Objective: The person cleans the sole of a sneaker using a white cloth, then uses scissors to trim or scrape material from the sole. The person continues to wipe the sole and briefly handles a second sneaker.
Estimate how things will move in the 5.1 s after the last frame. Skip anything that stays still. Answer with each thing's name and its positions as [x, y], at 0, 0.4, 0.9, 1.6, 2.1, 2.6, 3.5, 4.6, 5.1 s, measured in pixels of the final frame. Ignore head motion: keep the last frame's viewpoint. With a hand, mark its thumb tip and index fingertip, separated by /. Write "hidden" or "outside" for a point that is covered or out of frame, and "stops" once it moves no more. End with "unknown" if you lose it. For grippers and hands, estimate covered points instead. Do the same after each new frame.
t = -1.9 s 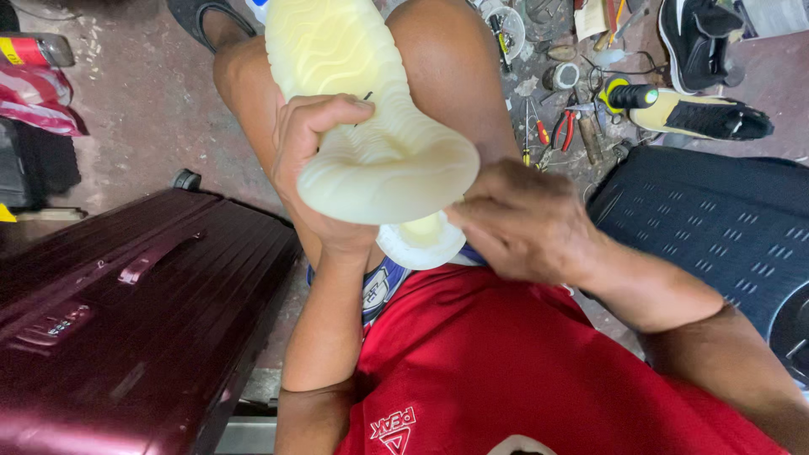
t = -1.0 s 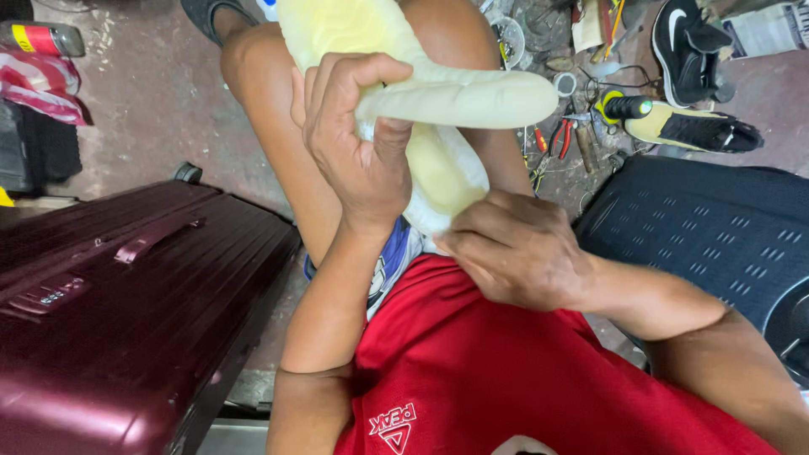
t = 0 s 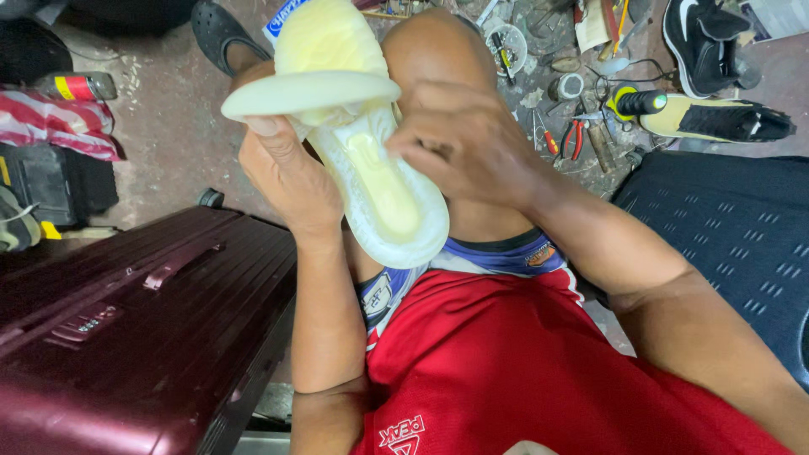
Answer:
yellow sneaker with peeling sole: [360, 133] [351, 139] [361, 140] [355, 128] [347, 132] [358, 135] [356, 136] [356, 152] [352, 153]
small white cloth wad: [392, 148] [389, 142] [405, 125] [430, 101] hidden hidden hidden hidden hidden
left hand: [250, 117]/[296, 75] [250, 82]/[291, 71] [273, 69]/[286, 29] [261, 73]/[285, 40] [262, 78]/[270, 34] [297, 78]/[281, 31] [260, 74]/[276, 22] [240, 73]/[255, 17] [254, 96]/[254, 28]
right hand: [399, 148]/[398, 143] [400, 140]/[400, 132] [380, 70]/[369, 57] [438, 96]/[447, 86] [362, 67]/[359, 55] outside [326, 169]/[324, 158] [325, 165]/[311, 154] [289, 43]/[274, 26]

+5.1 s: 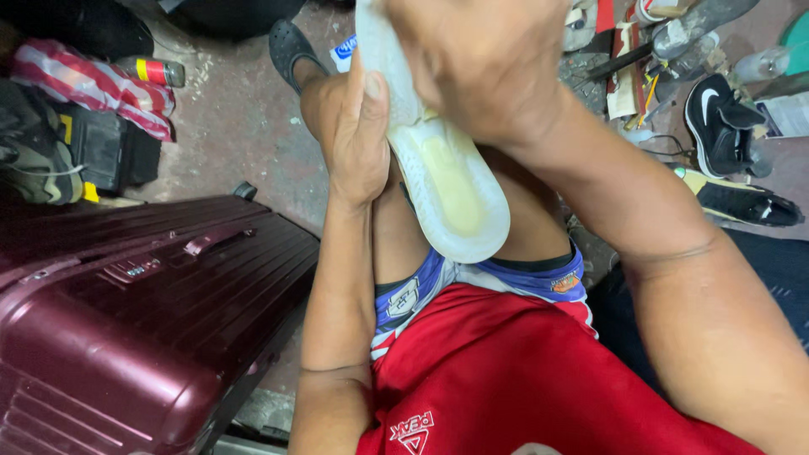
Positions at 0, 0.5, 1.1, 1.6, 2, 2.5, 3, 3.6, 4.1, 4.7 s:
yellow sneaker with peeling sole: [430, 139] [428, 125] [433, 127] [435, 126] [437, 125] [445, 128] [447, 130] [459, 141] [451, 166] [464, 140]
small white cloth wad: hidden hidden hidden [549, 54] [517, 56] [482, 93] [497, 85] hidden hidden [538, 120]
left hand: [369, 72]/[372, 25] [363, 79]/[376, 22] [374, 64]/[383, 23] [379, 64]/[384, 25] [383, 61]/[394, 25] [401, 55]/[414, 22] [410, 59]/[415, 19] [381, 31]/[450, 19] [365, 27]/[437, 4] [425, 52]/[432, 17]
right hand: [418, 29]/[413, 13] [479, 22]/[470, 7] [473, 40]/[473, 22] [548, 64]/[540, 65] [530, 60]/[536, 48] [490, 88]/[491, 79] [500, 95]/[509, 83] [502, 13]/[513, 0] [435, 114]/[442, 101] [559, 114]/[546, 106]

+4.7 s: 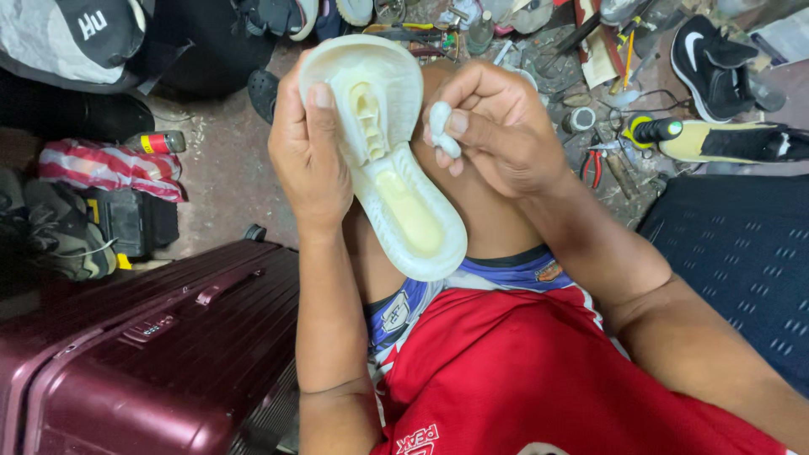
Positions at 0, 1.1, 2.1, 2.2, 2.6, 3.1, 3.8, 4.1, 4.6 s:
yellow sneaker with peeling sole: [386, 158] [393, 176] [360, 190] [357, 188] [354, 184] [371, 162] [376, 179] [396, 196] [422, 204]
small white cloth wad: [441, 128] [507, 121] [522, 214] [502, 211] [440, 222] [471, 196] [592, 119] [568, 109] [544, 109]
left hand: [321, 91]/[325, 56] [407, 244]/[333, 195] [324, 242]/[328, 203] [322, 240]/[326, 200] [339, 219]/[321, 176] [386, 222]/[312, 172] [360, 207]/[340, 160] [387, 181]/[384, 157] [410, 186]/[419, 195]
right hand: [456, 118]/[447, 112] [523, 114]/[505, 99] [537, 205]/[516, 193] [518, 205]/[495, 193] [444, 220]/[431, 204] [482, 191]/[466, 175] [611, 118]/[591, 105] [577, 105]/[579, 90] [550, 111]/[553, 96]

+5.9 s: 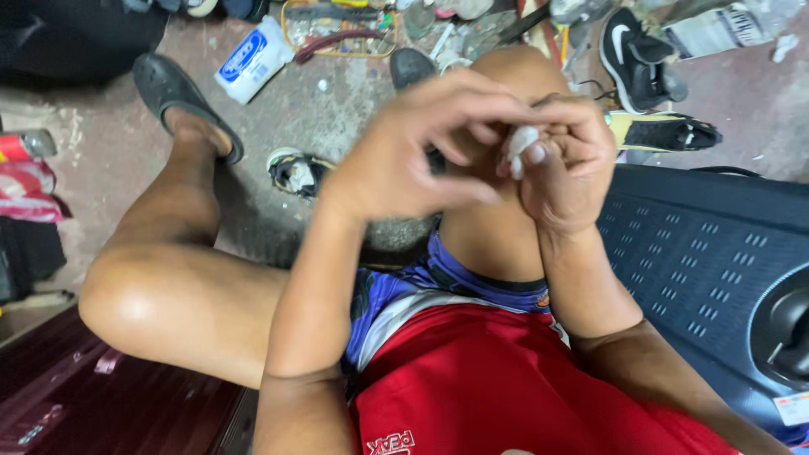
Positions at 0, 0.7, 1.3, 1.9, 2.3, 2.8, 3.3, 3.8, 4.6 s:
small white cloth wad: [521, 148] [474, 69] [446, 22] [390, 53] [373, 40] [366, 42] [370, 55] stops
small clear bottle: [322, 85] [322, 85] [322, 85] [321, 68] [351, 68] [357, 71] [354, 65] [356, 65] [361, 66]
left hand: [475, 175]/[485, 105] [488, 144]/[542, 113] [260, 14]/[262, 16] [326, 79]/[315, 52] [355, 73]/[350, 64] [359, 76]/[359, 67] [360, 61]/[356, 63] [366, 62]/[359, 60] [369, 71]/[364, 62]
right hand: [534, 144]/[539, 124] [527, 111]/[520, 93] [448, 18]/[449, 11] [393, 55]/[391, 53] [375, 44]/[373, 40] [367, 44]/[365, 42] [373, 50]/[369, 54] stops

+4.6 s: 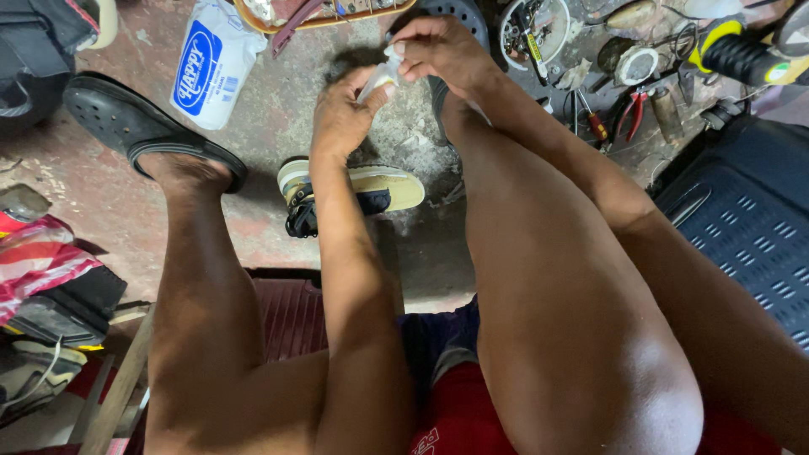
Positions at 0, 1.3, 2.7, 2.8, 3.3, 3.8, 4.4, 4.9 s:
yellow sneaker with peeling sole: [356, 193] [356, 193] outside outside outside outside [443, 454] [431, 443]
small white cloth wad: [394, 53] [527, 128] outside hidden hidden hidden hidden hidden
small clear bottle: [378, 80] [330, 98] hidden hidden hidden hidden hidden hidden
left hand: [392, 94]/[380, 72] [324, 188]/[280, 178] outside outside outside outside outside/[412, 406] outside
right hand: [397, 49]/[389, 45] [540, 124]/[533, 125] outside outside outside outside outside outside

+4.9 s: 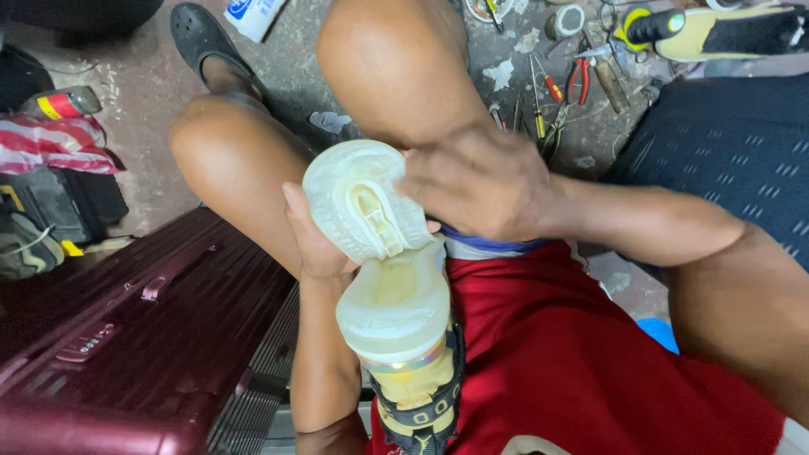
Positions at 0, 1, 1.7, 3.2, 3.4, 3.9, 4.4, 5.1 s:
yellow sneaker with peeling sole: [392, 291] [359, 298] [327, 317] [354, 228] [355, 214] [354, 216] [351, 213] [370, 212]
left hand: [272, 184]/[385, 152] [249, 181]/[363, 146] [179, 207]/[291, 165] [127, 244]/[272, 105] [131, 240]/[274, 103] [122, 210]/[261, 104] [110, 181]/[237, 81] [162, 170]/[255, 75]
right hand: [432, 212]/[403, 189] [427, 247]/[412, 231] [422, 259]/[389, 246] [393, 232]/[376, 232] [405, 243]/[391, 242] [409, 216]/[387, 216] [351, 194]/[324, 186] [336, 144]/[319, 136]

